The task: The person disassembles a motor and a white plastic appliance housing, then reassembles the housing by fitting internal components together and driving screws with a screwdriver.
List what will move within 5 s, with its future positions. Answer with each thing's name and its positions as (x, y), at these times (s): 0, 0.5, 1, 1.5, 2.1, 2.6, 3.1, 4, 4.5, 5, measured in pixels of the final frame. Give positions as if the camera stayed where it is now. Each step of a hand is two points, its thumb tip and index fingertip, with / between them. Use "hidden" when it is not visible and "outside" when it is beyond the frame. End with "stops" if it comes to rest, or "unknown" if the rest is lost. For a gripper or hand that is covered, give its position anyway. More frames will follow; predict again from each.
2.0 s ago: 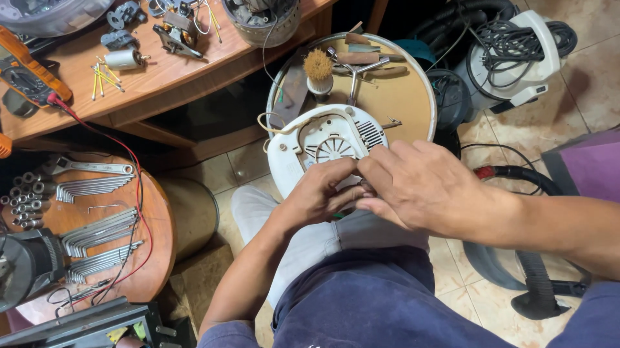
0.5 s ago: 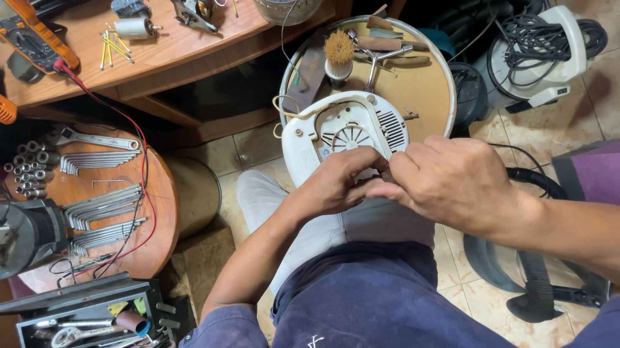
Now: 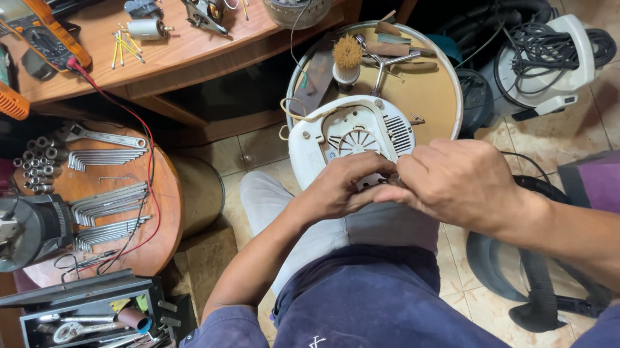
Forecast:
long screwdriver with red-brown handle: hidden hidden hidden hidden hidden hidden (389, 179) (420, 183) (391, 164) (436, 124)
left hand: (389, 192)/(393, 170) (392, 195)/(393, 173) (388, 190)/(390, 174) (387, 186)/(391, 168) (388, 195)/(388, 174) (386, 190)/(387, 177) (383, 193)/(399, 174) (334, 145)/(334, 128) (313, 142)/(320, 119) (370, 201)/(388, 174)
right hand: (382, 192)/(416, 174) (385, 194)/(409, 175) (392, 193)/(397, 174) (404, 192)/(391, 173) (375, 191)/(412, 178) (393, 198)/(400, 178) (382, 195)/(416, 183) (448, 166)/(462, 148) (434, 148)/(451, 114) unknown

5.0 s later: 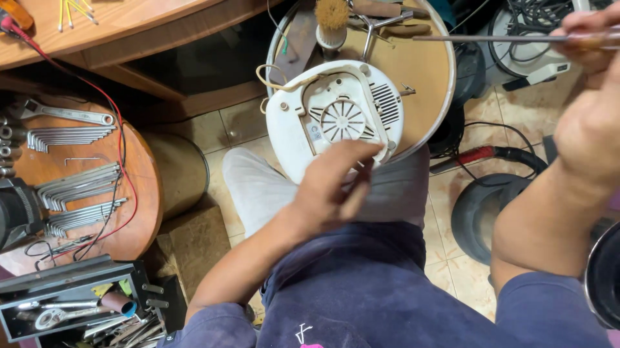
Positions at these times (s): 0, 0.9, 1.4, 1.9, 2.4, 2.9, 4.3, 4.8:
long screwdriver with red-brown handle: (435, 88) (456, 74) (443, 72) (408, 75) stops
clear tester screwdriver with brass cap: (406, 92) (406, 92) (406, 92) (406, 92) (430, 75) (463, 51) (399, 68) (386, 77)
left hand: (361, 176)/(381, 146) (417, 99)/(418, 93) (418, 96)/(419, 89) (431, 126)/(439, 105) (373, 142)/(370, 124) (328, 91)/(331, 79) (335, 81)/(340, 82) (334, 84)/(339, 78)

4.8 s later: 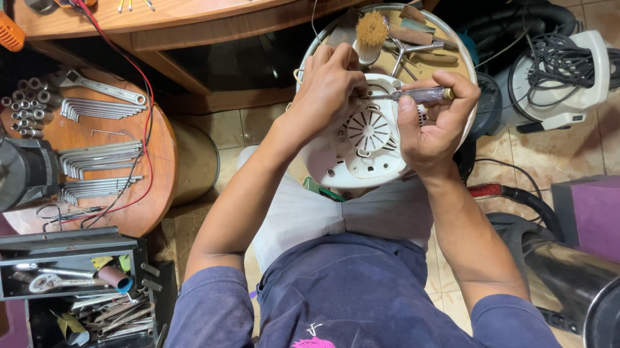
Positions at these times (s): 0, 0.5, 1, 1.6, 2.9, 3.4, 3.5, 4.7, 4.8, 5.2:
clear tester screwdriver with brass cap: (409, 95) (407, 92) (376, 71) (377, 66) hidden hidden hidden hidden hidden hidden
left hand: (357, 95)/(362, 91) (362, 106)/(362, 94) (361, 104)/(361, 89) (352, 106)/(361, 91) (350, 105)/(360, 88) (370, 97)/(362, 73) (366, 91)/(356, 79) (367, 100)/(367, 80) (366, 101)/(369, 88) (369, 92)/(365, 80)
right hand: (404, 102)/(440, 81) (400, 98)/(431, 77) (365, 81)/(377, 48) (361, 70)/(373, 53) (345, 79)/(362, 63) (354, 83)/(362, 69) (351, 85)/(366, 68) (364, 94)/(377, 72) (363, 90)/(375, 78) (353, 81)/(381, 65)

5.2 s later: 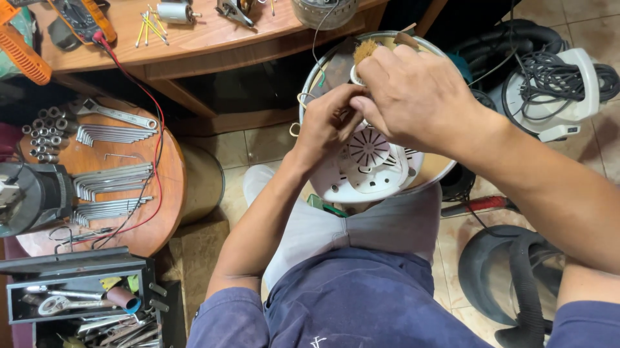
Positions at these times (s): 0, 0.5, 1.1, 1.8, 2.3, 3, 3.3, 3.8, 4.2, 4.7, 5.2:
left hand: (369, 105)/(364, 93) (377, 115)/(369, 92) stops
right hand: (354, 94)/(379, 79) (365, 95)/(401, 84) (359, 95)/(394, 85) (353, 95)/(391, 86) (362, 97)/(396, 87) (367, 100)/(380, 84) (354, 86)/(390, 82) (354, 94)/(390, 88) (372, 106)/(376, 95) (360, 96)/(390, 84) (364, 102)/(397, 92)

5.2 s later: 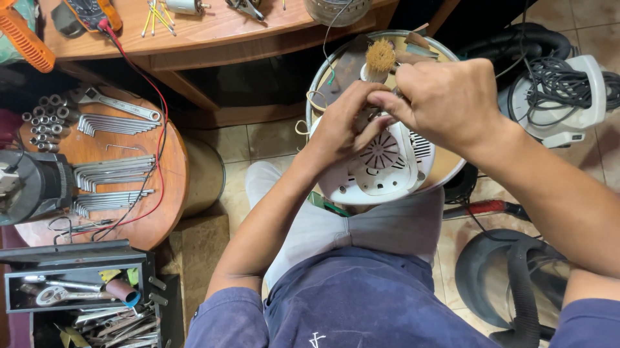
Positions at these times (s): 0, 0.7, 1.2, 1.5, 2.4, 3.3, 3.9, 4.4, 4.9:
clear tester screwdriver with brass cap: hidden hidden hidden (386, 101) (401, 89) (398, 86) (444, 165) (540, 144) (517, 149)
left hand: (386, 114)/(385, 94) (387, 114)/(381, 91) (388, 115)/(389, 92) (385, 115)/(380, 96) (385, 112)/(382, 93) (387, 113)/(390, 96) (373, 162)/(376, 147) (351, 163)/(361, 144) (420, 143)/(432, 126)
right hand: (378, 103)/(412, 94) (379, 97)/(415, 91) (375, 100)/(408, 93) (373, 108)/(389, 85) (390, 98)/(384, 81) (390, 92)/(401, 73) (442, 168)/(460, 144) (571, 129)/(562, 127) (431, 121)/(437, 115)

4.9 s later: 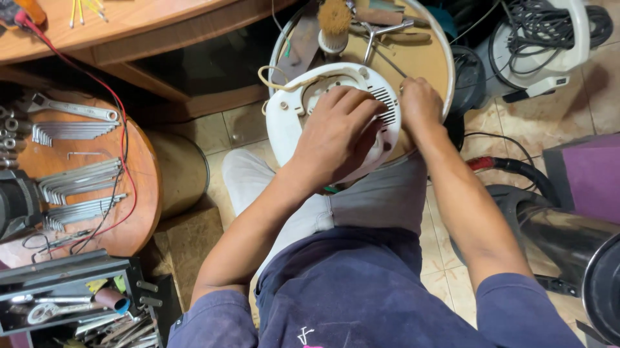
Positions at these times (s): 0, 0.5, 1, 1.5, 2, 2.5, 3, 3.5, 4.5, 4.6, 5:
clear tester screwdriver with brass cap: (469, 121) (447, 130) (427, 138) (378, 151) (352, 165) (353, 160) (347, 167) (345, 166) (404, 140) (380, 148) (368, 143)
left hand: (374, 126)/(382, 108) (401, 129)/(408, 110) (392, 143)/(391, 131) (353, 159)/(354, 142) (326, 150)/(324, 135) (318, 152)/(315, 136) (320, 150)/(316, 136) (321, 149)/(317, 134) (341, 173)/(335, 155) (343, 173)/(337, 157) (335, 173)/(335, 163)
right hand: (398, 95)/(403, 88) (401, 103)/(401, 96) (412, 145)/(410, 128) (368, 157)/(359, 148) (357, 172)/(342, 161) (361, 165)/(344, 154) (351, 175)/(340, 162) (349, 173)/(339, 162) (377, 157)/(379, 128) (369, 158)/(372, 131) (354, 153)/(359, 132)

